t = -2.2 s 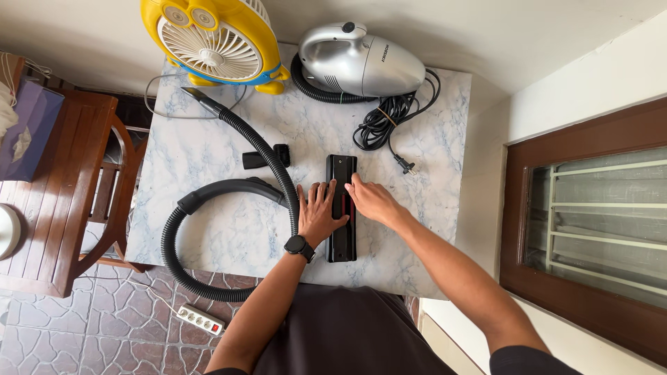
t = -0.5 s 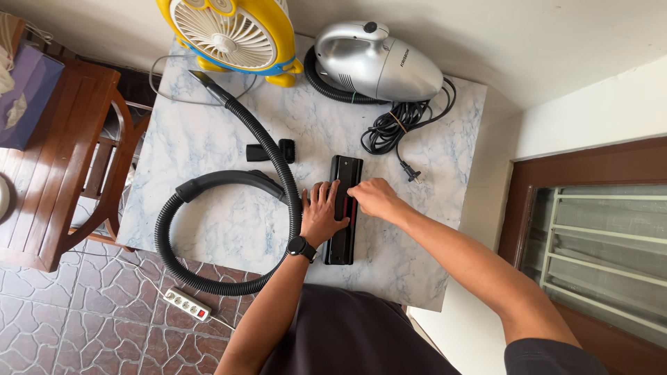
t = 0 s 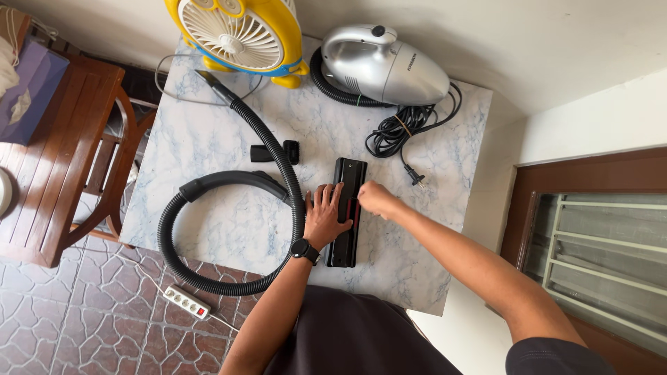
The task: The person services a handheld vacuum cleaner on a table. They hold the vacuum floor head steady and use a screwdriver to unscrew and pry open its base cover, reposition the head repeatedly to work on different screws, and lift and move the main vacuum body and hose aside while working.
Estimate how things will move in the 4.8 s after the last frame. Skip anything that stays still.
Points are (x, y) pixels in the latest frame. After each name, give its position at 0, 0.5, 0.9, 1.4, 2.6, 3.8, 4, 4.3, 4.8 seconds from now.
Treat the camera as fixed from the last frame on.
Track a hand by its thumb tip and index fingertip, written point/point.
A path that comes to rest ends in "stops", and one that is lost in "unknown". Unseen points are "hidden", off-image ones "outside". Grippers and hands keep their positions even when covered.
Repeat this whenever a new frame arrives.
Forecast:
left hand: (350, 224)/(339, 183) (354, 222)/(340, 184) (355, 207)/(361, 198) (353, 215)/(346, 182) (349, 210)/(356, 199) (354, 206)/(355, 200) (353, 208)/(353, 191) (350, 206)/(353, 197) (354, 208)/(349, 185)
right hand: (358, 197)/(358, 201) (361, 187)/(364, 187) (364, 193)/(362, 197) (363, 203)/(366, 206) (353, 212)/(354, 211) (356, 201)/(358, 208) (359, 205)/(360, 209) (356, 207)/(357, 195) (356, 202)/(360, 196)

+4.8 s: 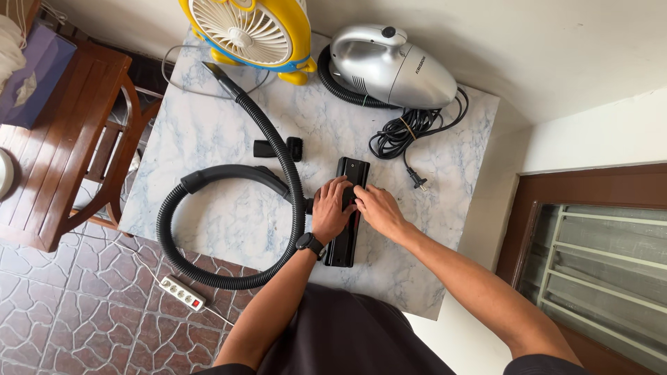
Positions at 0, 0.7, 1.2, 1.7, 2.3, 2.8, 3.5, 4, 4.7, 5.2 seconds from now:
black-handled screwdriver: hidden hidden hidden hidden hidden hidden (427, 215) (422, 214) (380, 178) (369, 168)
left hand: (354, 207)/(350, 185) (353, 206)/(349, 182) (353, 206)/(349, 181) (350, 206)/(354, 189) (348, 201)/(354, 187) (347, 205)/(352, 189) (348, 195)/(346, 193) (373, 194)/(375, 190) (351, 184)/(332, 154) (356, 185)/(337, 156)
right hand: (357, 202)/(361, 196) (363, 204)/(362, 191) (358, 196)/(362, 183) (357, 198)/(364, 187) (367, 204)/(358, 187) (372, 203)/(363, 190) (426, 214)/(430, 212) (424, 212)/(424, 210) (377, 178)/(379, 173) (366, 165)/(368, 165)

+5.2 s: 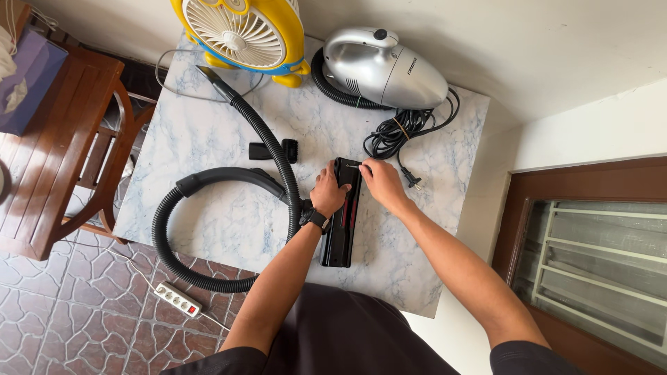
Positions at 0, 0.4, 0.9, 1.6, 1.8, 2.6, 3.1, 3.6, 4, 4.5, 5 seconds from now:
black vacuum floor head: (340, 214) (341, 214) (344, 219) (337, 231) (337, 233) (341, 234) (332, 228) stops
black base cover with red strip: (344, 214) (345, 213) (348, 218) (341, 231) (341, 233) (345, 233) (336, 228) stops
black-handled screwdriver: (364, 169) hidden hidden (362, 186) (364, 191) (365, 188) (367, 187) hidden hidden hidden (367, 190)
left hand: (351, 187)/(332, 158) (352, 188)/(334, 161) (355, 192)/(339, 165) (353, 208)/(342, 176) (354, 209)/(343, 174) (359, 208)/(350, 176) (351, 204)/(341, 169) (349, 202)/(337, 169) (352, 204)/(335, 181) (354, 198)/(336, 189) (353, 201)/(336, 188)
right hand: (361, 166)/(363, 166) (354, 171)/(360, 175) (357, 170)/(358, 172) (361, 189)/(358, 189) (362, 188)/(360, 191) (365, 197)/(366, 197) (356, 184)/(355, 185) (343, 176)/(339, 172) (346, 183)/(343, 180) (362, 182)/(362, 186) (354, 187)/(353, 190)

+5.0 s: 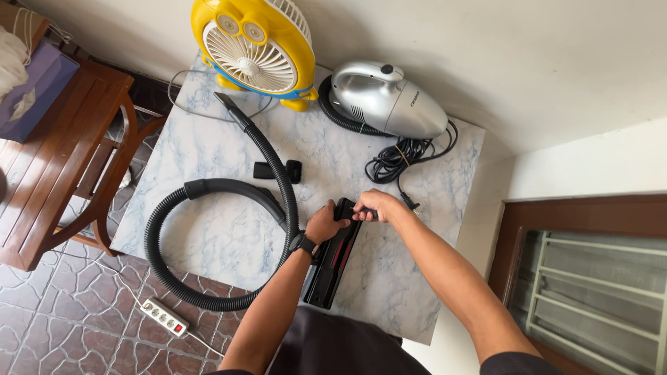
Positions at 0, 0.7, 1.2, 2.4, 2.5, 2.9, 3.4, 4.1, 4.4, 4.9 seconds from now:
left hand: (351, 222)/(334, 209) (351, 224)/(342, 189) (361, 209)/(360, 204) (355, 224)/(349, 199) (355, 227)/(349, 202) (356, 228)/(349, 202) (355, 226)/(353, 199) (353, 226)/(356, 199) (360, 222)/(362, 213) (355, 222)/(354, 197)
right hand: (352, 208)/(351, 211) (351, 195)/(353, 192) (354, 195)/(361, 199) (363, 215)/(363, 219) (364, 217)/(363, 221) (366, 223)/(364, 220) (359, 211)/(359, 213) (364, 226)/(364, 225) (361, 200)/(366, 196) (365, 209)/(368, 213)

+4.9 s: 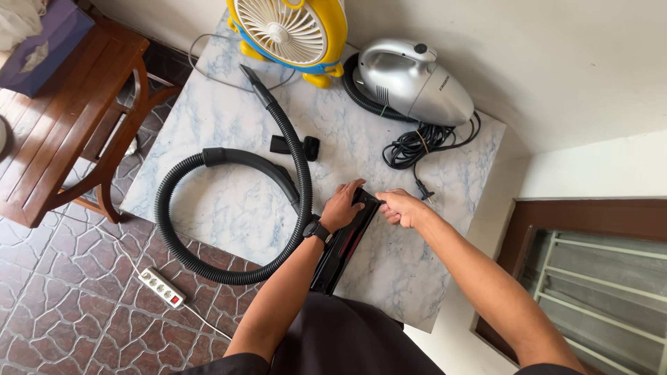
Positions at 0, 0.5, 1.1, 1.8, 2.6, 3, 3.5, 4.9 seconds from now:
left hand: (362, 207)/(364, 182) (360, 206)/(369, 190) (363, 206)/(361, 185) (364, 204)/(368, 199) stops
right hand: (373, 196)/(376, 200) (383, 211)/(373, 202) (372, 203)/(373, 206) (367, 200)/(372, 201) (366, 203)/(364, 199) (366, 197)/(370, 201) (373, 205)/(372, 205) (374, 200)/(374, 182)

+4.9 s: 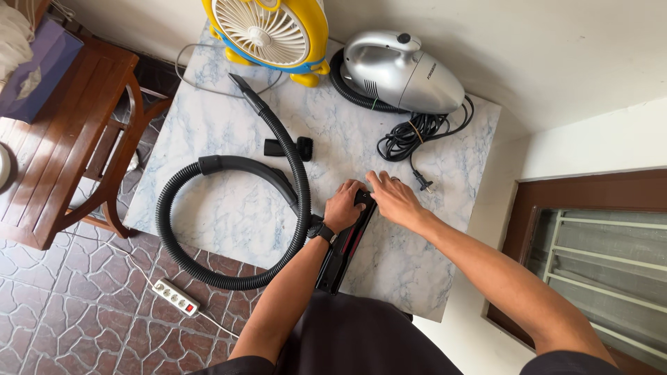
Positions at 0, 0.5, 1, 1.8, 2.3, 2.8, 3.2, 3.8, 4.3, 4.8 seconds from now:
black vacuum floor head: (343, 242) (343, 240) (339, 240) (327, 242) (321, 234) (321, 234) (324, 235) (324, 217) (331, 207) (338, 206)
black base cover with red strip: (347, 242) (348, 240) (343, 240) (333, 246) (328, 238) (328, 238) (328, 236) (327, 218) (334, 206) (341, 204)
black-handled screwdriver: hidden hidden (425, 235) (411, 234) (407, 237) (406, 236) (404, 230) (403, 227) (409, 226) (414, 226)
left hand: (363, 208)/(364, 191) (362, 206)/(366, 188) (360, 204)/(365, 190) (363, 202)/(365, 198) (380, 215)/(382, 194) (364, 201)/(364, 187) (337, 233)/(327, 211) (338, 215)/(320, 190) (345, 201)/(333, 180) (347, 195)/(335, 178)
right hand: (375, 194)/(373, 177) (384, 200)/(379, 191) (418, 234)/(429, 224) (405, 243)/(415, 234) (402, 244)/(411, 237) (401, 242)/(411, 235) (399, 238)/(408, 231) (397, 234)/(407, 226) (404, 229)/(414, 222) (409, 228)/(420, 220)

